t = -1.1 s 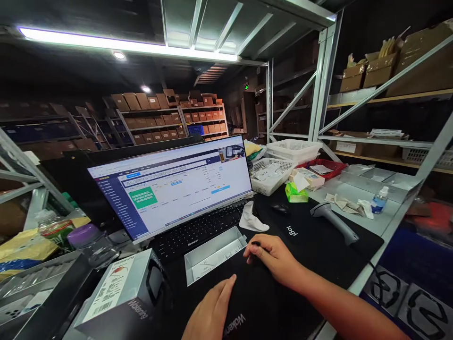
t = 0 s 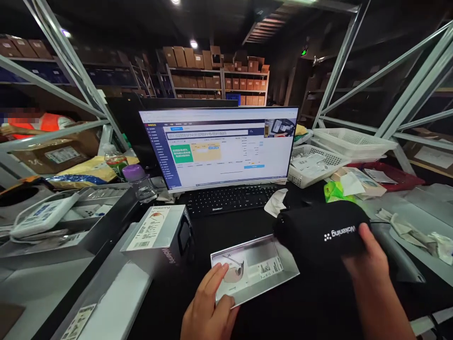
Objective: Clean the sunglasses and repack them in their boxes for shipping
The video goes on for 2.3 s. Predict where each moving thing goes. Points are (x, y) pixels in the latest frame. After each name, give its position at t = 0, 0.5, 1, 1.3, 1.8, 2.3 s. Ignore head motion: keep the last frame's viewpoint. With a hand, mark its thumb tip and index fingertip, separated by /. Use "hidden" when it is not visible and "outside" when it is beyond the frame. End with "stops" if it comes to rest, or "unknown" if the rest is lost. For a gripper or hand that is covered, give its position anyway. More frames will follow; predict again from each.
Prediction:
black Wakening glasses case: (324, 236) (253, 272) (250, 270) (247, 275) (241, 280) (248, 276)
open white box tray: (255, 268) (241, 269) (251, 274) (246, 280) (240, 286) (247, 283)
printed sunglasses box lid: (163, 241) (163, 241) (163, 241) (163, 241) (163, 241) (142, 245)
left hand: (229, 295)/(229, 306) (230, 305)/(225, 316) (231, 302)/(243, 283) (231, 302)/(244, 283) (197, 260)/(185, 228) (98, 243)/(95, 223)
right hand: (359, 222)/(343, 216) (273, 251)/(275, 247) (281, 263)/(296, 282) (263, 304)/(272, 284) (261, 320)/(270, 288) (266, 310)/(277, 288)

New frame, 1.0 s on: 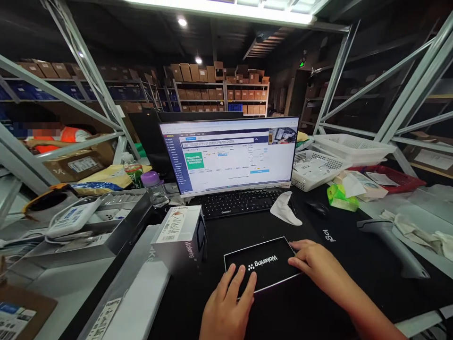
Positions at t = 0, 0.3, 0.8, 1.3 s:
black Wakening glasses case: (260, 264) (258, 268) (253, 273) (259, 269)
open white box tray: (262, 269) (258, 272) (252, 279) (258, 276)
printed sunglasses box lid: (181, 239) (181, 239) (181, 239) (164, 242)
left hand: (245, 291)/(255, 274) (245, 292)/(256, 274) (217, 250)/(208, 221) (133, 236)/(127, 220)
right hand: (289, 259)/(304, 276) (275, 293)/(282, 275) (273, 309)/(280, 280) (277, 300)/(287, 279)

